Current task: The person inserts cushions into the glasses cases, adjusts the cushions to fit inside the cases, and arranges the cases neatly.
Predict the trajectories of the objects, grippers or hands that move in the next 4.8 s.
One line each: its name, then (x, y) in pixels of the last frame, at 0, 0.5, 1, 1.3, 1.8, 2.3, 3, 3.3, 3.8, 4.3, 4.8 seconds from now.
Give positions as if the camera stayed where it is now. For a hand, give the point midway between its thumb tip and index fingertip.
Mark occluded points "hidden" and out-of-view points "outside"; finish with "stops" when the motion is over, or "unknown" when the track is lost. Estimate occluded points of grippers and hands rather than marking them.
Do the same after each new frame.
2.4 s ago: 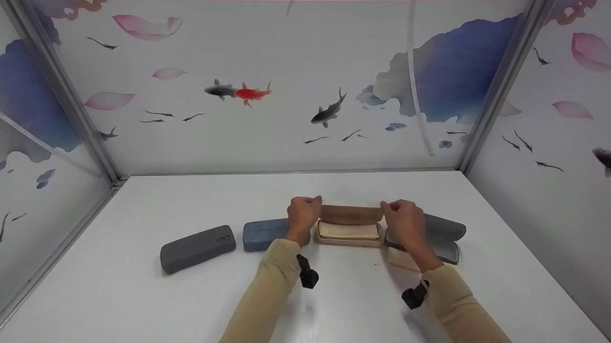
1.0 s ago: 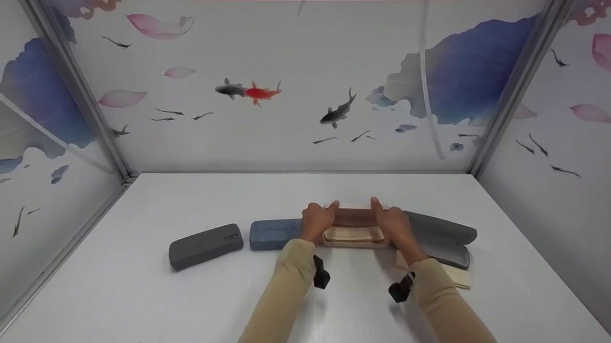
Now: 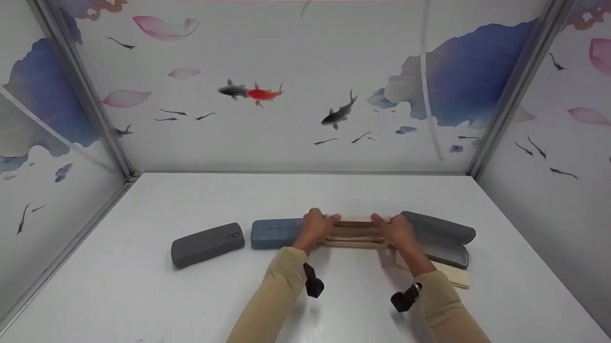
left hand: (339, 219) (338, 227) (337, 228) (337, 228) (335, 231) (335, 235) (357, 215) (376, 218) (399, 240) (405, 250) (400, 250)
right hand: (383, 221) (381, 228) (380, 232) (380, 233) (382, 234) (381, 237) (400, 232) (419, 235) (459, 249) (473, 260) (473, 271)

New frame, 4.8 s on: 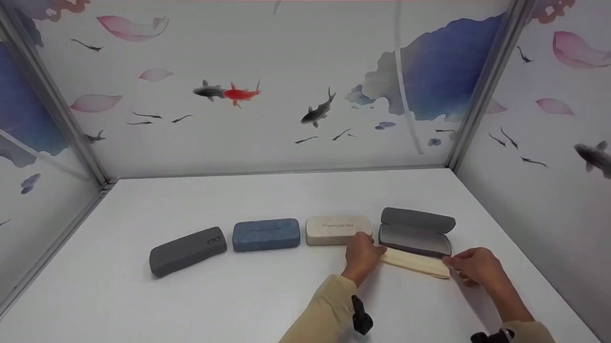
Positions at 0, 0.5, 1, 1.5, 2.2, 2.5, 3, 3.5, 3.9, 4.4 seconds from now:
folded pale yellow cloth: (415, 263) (416, 264) (415, 263) (414, 260) (414, 235) stops
left hand: (382, 244) (384, 254) (385, 253) (384, 249) (385, 232) (385, 233) (387, 228) stops
right hand: (452, 261) (447, 267) (445, 268) (446, 262) (449, 231) (449, 232) (451, 234) (451, 234) (450, 238) (448, 240)

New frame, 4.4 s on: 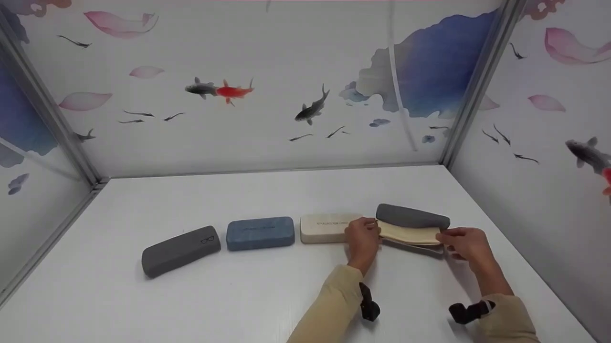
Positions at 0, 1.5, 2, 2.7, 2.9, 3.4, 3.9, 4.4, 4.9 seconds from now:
left hand: (381, 224) (390, 209) (387, 210) (387, 218) (387, 221) (386, 225) (386, 229) stops
right hand: (442, 237) (449, 220) (444, 225) (443, 230) (441, 231) (441, 233) (442, 237) (443, 240) (436, 231)

